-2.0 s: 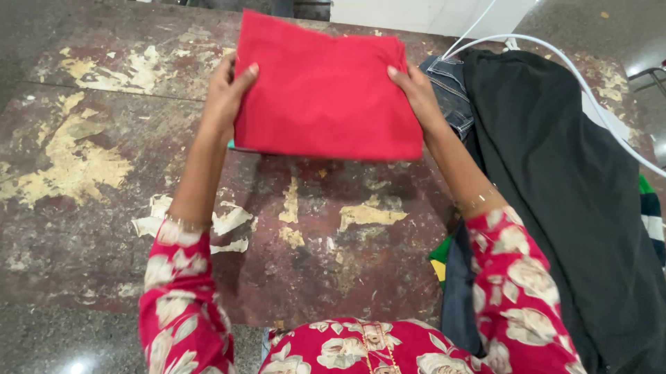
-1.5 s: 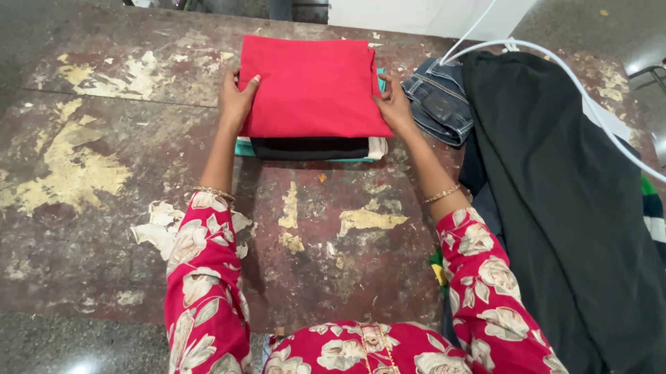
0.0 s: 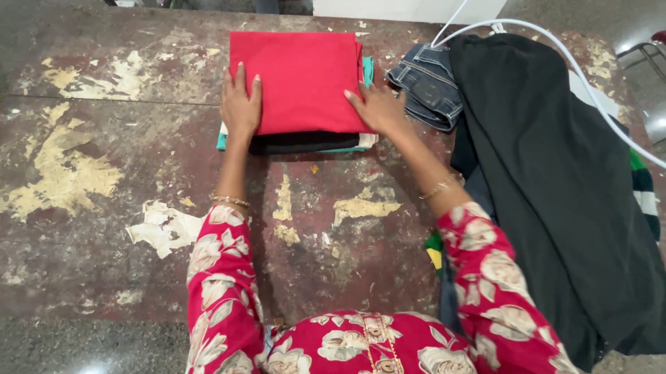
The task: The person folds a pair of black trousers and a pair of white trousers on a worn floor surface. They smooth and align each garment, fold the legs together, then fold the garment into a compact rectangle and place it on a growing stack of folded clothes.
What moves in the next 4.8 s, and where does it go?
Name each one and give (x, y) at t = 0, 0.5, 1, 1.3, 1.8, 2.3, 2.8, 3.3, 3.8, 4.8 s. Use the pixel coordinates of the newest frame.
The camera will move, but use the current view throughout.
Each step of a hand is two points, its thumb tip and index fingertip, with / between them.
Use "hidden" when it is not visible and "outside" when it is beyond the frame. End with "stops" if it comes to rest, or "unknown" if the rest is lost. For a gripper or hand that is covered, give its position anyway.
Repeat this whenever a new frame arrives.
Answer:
black trousers: (548, 185) (548, 185) (570, 195) (562, 207) (522, 209) (519, 241) (494, 235) (378, 238) (291, 260) (308, 196)
left hand: (258, 78)/(239, 61) (258, 128)/(238, 105) (372, 188)/(391, 167) (382, 204)/(386, 176) (379, 231)/(408, 201) (404, 247)/(439, 222) (401, 255)/(404, 240) (209, 207)/(226, 188) (93, 275)/(77, 234) (187, 147)/(159, 127)
right hand: (346, 96)/(360, 79) (484, 131)/(504, 113) (522, 120)/(525, 117) (458, 166)/(454, 169) (437, 271)/(449, 259) (560, 371)/(553, 354) (467, 161)/(469, 155) (442, 262)/(423, 213) (503, 255)/(485, 238) (514, 127)/(541, 109)

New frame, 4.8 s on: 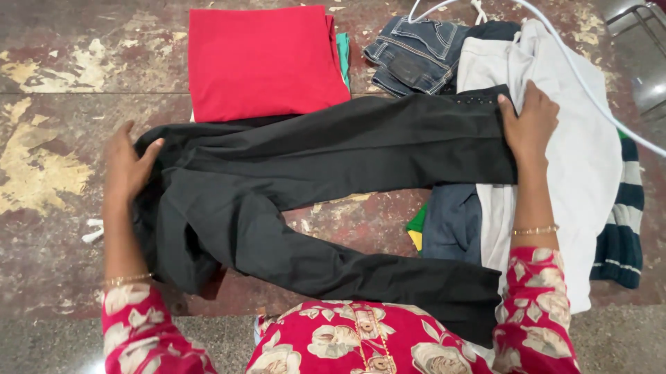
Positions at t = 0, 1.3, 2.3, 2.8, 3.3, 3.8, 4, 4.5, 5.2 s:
black trousers: (286, 187) (324, 205) (323, 204) (324, 202) (314, 195) (304, 194) (306, 191) (302, 193) (310, 167)
left hand: (160, 141)/(129, 120) (178, 162)/(177, 160) (159, 166)/(126, 149) (148, 176)/(143, 172) (110, 105)/(99, 105) (148, 189)/(119, 184) (161, 234)/(130, 241) (141, 240)/(130, 254) (129, 232)/(95, 232)
right hand: (502, 102)/(530, 82) (558, 115)/(568, 103) (570, 110)/(591, 89) (599, 104)/(615, 102) (566, 90)/(584, 79) (482, 111)/(477, 101) (403, 212)/(391, 201) (384, 259)/(376, 246) (428, 187)/(441, 170)

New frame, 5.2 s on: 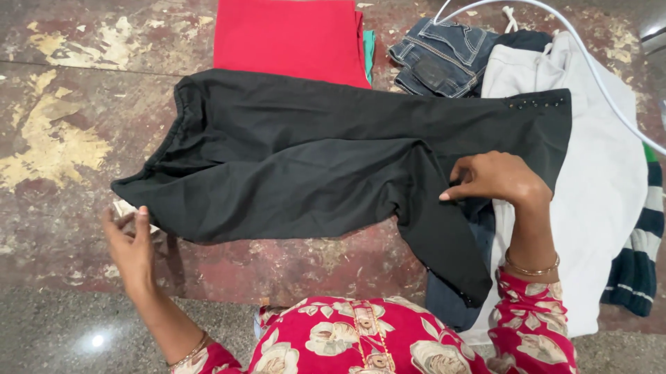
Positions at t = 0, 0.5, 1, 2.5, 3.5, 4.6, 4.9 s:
black trousers: (328, 166) (333, 158) (335, 153) (339, 153) (344, 145) (344, 196) (341, 198)
left hand: (144, 214)/(110, 210) (129, 199)/(107, 193) (127, 192)/(106, 190) (143, 224)/(120, 224) (39, 152)/(44, 147) (146, 148)/(123, 130) (196, 123)/(172, 92)
right hand: (445, 197)/(460, 182) (510, 140)/(510, 129) (518, 182)/(536, 167) (554, 178)/(582, 174) (662, 107)/(651, 102) (578, 131)/(606, 119) (546, 128)/(578, 115)

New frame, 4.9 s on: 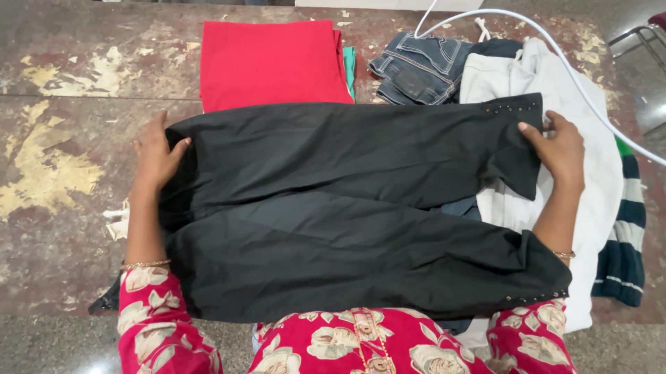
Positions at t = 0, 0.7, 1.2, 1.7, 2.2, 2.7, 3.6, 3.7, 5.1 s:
black trousers: (333, 206) (329, 207) (328, 207) (328, 207) (326, 206) (325, 188) (322, 172) stops
left hand: (187, 141)/(161, 112) (120, 138)/(118, 131) (125, 149)/(128, 139) (130, 148)/(131, 137) (123, 147)/(122, 135) (74, 89)/(76, 82) (153, 224)/(131, 218) (145, 224)/(127, 219) (106, 276)/(93, 279)
right hand: (523, 126)/(552, 112) (561, 132)/(570, 120) (539, 127)/(543, 118) (522, 120)/(545, 108) (506, 143)/(517, 132) (579, 83)/(589, 83) (544, 261)/(542, 250) (544, 260)/(540, 247) (607, 249)/(600, 247)

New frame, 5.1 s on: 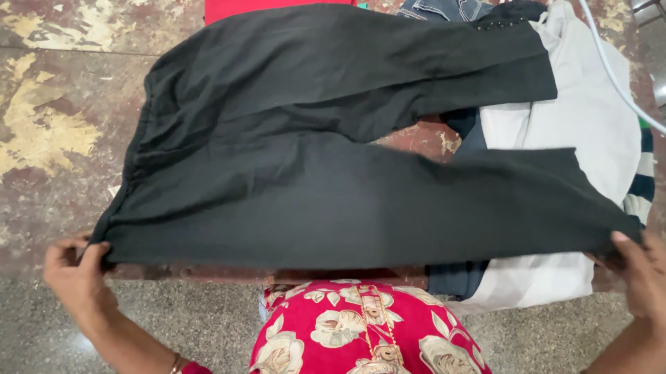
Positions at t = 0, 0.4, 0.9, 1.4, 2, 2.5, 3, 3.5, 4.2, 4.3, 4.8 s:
black trousers: (333, 145) (332, 153) (335, 151) (338, 152) (338, 158) (336, 159) (336, 158) (336, 150) (344, 125) (340, 125) (338, 131)
left hand: (103, 244)/(88, 246) (124, 256)/(108, 246) (334, 230)/(330, 185) (341, 249)/(336, 202) (337, 236)/(337, 197) (298, 309)/(318, 272) (284, 264)/(292, 249) (308, 212)/(285, 208) (188, 185)/(176, 164) (184, 206)/(175, 178) (109, 203)/(97, 197)
right hand: (619, 240)/(612, 238) (563, 277)/(576, 282) (537, 188)/(558, 171) (578, 191)/(589, 187) (572, 197)/(588, 200) (492, 287)/(510, 264) (451, 308)/(450, 273) (465, 256)/(451, 225) (525, 134)/(546, 125) (519, 135)/(540, 127) (578, 144)/(581, 139)

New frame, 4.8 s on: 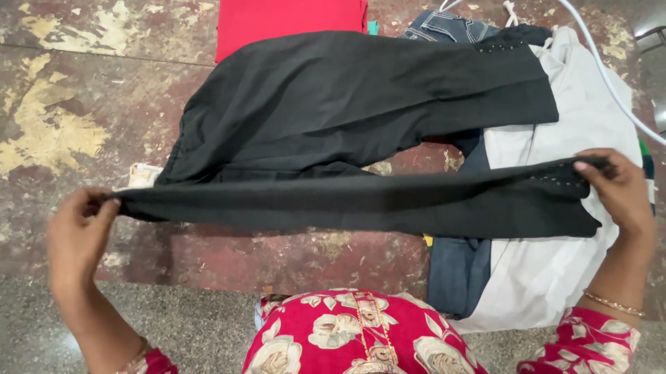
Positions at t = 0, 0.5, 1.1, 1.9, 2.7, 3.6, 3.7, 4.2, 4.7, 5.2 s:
black trousers: (343, 143) (353, 137) (356, 136) (350, 114) (366, 115) (378, 133) (377, 136) (373, 177) (377, 202) (370, 201)
left hand: (117, 203)/(106, 197) (171, 156)/(155, 134) (138, 142)/(131, 136) (157, 66)/(142, 66) (211, 120)/(217, 70) (176, 88)/(182, 69) (143, 75)/(146, 63) (152, 253)/(155, 237) (189, 190)/(177, 167) (156, 185)/(139, 169)
right hand: (577, 166)/(580, 161) (573, 136)/(572, 134) (552, 159)/(562, 141) (539, 40)/(552, 28) (535, 60)/(548, 45) (648, 152)/(652, 138) (650, 144)/(655, 131) (594, 207)/(584, 195) (608, 235)/(576, 220) (593, 204)/(576, 188)

